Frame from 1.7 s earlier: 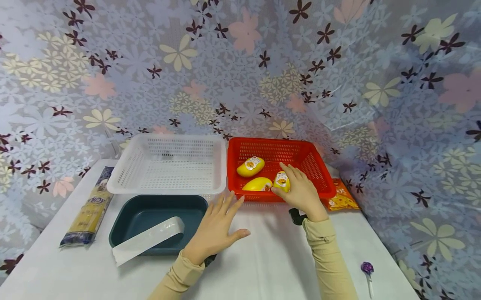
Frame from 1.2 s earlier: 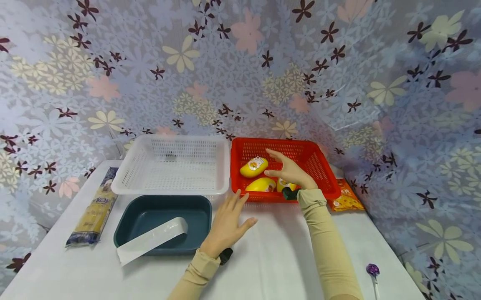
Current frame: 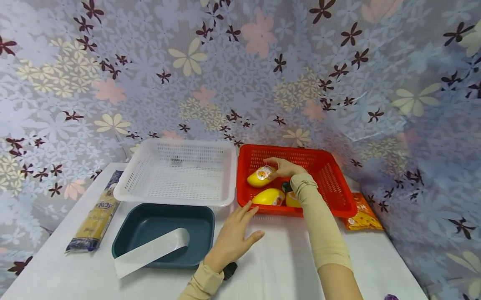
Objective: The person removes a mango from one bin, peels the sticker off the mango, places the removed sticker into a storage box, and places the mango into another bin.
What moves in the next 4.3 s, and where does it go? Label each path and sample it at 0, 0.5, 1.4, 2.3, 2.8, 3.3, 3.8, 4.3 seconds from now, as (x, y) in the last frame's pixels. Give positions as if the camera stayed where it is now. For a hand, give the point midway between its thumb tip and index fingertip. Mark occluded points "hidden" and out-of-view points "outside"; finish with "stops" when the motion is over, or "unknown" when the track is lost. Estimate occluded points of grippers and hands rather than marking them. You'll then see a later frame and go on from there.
yellow mango: (262, 177) (260, 176) (264, 176) (282, 197) (284, 234) (263, 257) (260, 260) (260, 261)
white printed fruit sticker: (264, 172) (263, 172) (269, 172) (289, 193) (292, 231) (269, 252) (264, 255) (261, 255)
left hand: (266, 219) (266, 218) (267, 220) (265, 223) (263, 221) (260, 234) (263, 248) (264, 255)
right hand: (271, 169) (266, 175) (273, 176) (290, 196) (293, 232) (272, 251) (269, 253) (274, 247)

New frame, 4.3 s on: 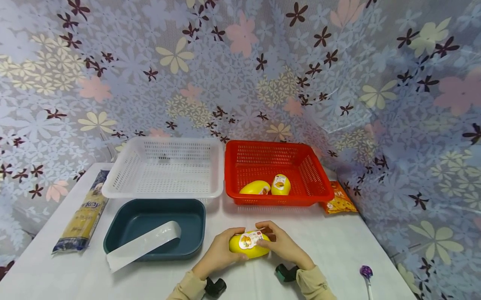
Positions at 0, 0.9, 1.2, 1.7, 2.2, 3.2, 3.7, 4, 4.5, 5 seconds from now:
white printed fruit sticker: (250, 240) (260, 226) (280, 210) (261, 198) (265, 199) (217, 223) (219, 227) stops
white backing paper strip: (144, 243) (144, 243) (144, 243) (144, 243) (144, 243) (133, 249) (182, 221) (200, 225) (203, 233) (206, 237)
left hand: (253, 241) (253, 242) (254, 242) (254, 239) (208, 211) (184, 222) (199, 211) (214, 214) (219, 217) (220, 218)
right hand: (261, 233) (282, 214) (298, 202) (283, 194) (285, 196) (236, 216) (235, 218) (236, 211) (239, 206) (238, 207)

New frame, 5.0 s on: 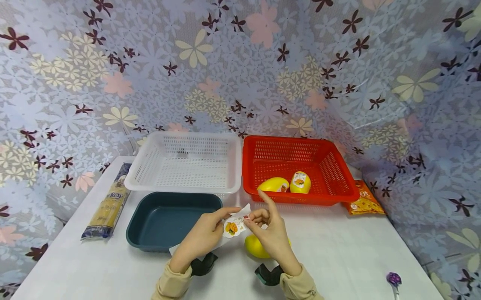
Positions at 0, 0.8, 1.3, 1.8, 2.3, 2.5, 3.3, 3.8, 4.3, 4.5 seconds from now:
white printed fruit sticker: (236, 226) (237, 225) (238, 225) (236, 225) (235, 226) (237, 223) (234, 212) (194, 205) (200, 213) (200, 213)
white backing paper strip: (223, 234) (224, 234) (223, 239) (223, 236) (223, 234) (224, 235) (205, 214) (171, 220) (167, 235) (175, 236)
left hand: (237, 216) (238, 216) (245, 217) (241, 216) (239, 215) (240, 216) (229, 212) (198, 207) (211, 203) (230, 207)
right hand: (256, 205) (257, 204) (256, 205) (261, 202) (251, 221) (254, 220) (258, 214) (262, 208) (265, 207) (269, 206)

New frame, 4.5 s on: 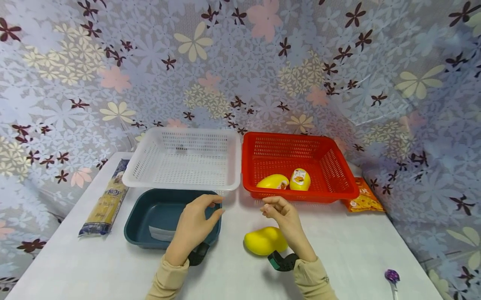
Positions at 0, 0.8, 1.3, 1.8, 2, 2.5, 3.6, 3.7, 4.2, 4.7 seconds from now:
yellow mango: (265, 242) (270, 241) (271, 242) (246, 215) (235, 207) (211, 197) (203, 165) (206, 160) (213, 148) (209, 152)
left hand: (230, 205) (278, 236) (276, 239) (252, 214) (240, 206) (219, 196) (210, 161) (213, 156) (220, 144) (217, 146)
right hand: (269, 203) (292, 199) (282, 202) (279, 201) (270, 205) (242, 203) (223, 196) stops

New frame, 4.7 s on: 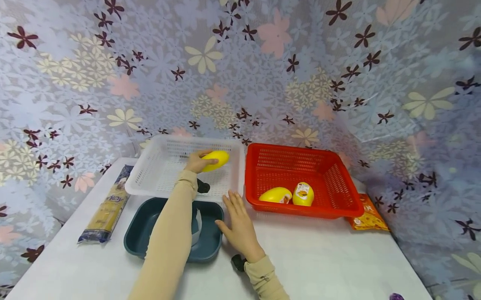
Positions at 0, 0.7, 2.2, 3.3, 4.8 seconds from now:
yellow mango: (213, 161) (220, 170) (219, 175) stops
left hand: (221, 155) (228, 165) (260, 183) (273, 206) (273, 208)
right hand: (227, 208) (228, 210) (268, 195) (292, 186) (277, 197)

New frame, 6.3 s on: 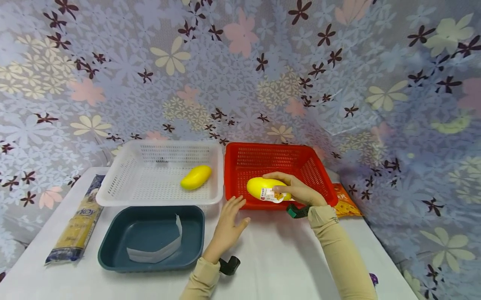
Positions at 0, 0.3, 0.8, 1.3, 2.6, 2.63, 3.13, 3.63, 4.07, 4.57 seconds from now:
yellow mango: (268, 189) (268, 203) (266, 220) (255, 246) (246, 248) (247, 247) (245, 246) (246, 244) (247, 249) (252, 252)
white printed fruit sticker: (272, 195) (273, 211) (270, 228) (260, 257) (253, 252) (253, 251) (251, 246) (249, 243) (251, 246) (254, 248)
left hand: (253, 208) (250, 206) (255, 216) (255, 236) (252, 248) (252, 248) (251, 244) (249, 241) (252, 248) (255, 251)
right hand: (273, 183) (274, 197) (272, 213) (260, 239) (265, 232) (266, 232) (265, 236) (262, 241) (264, 247) (267, 245)

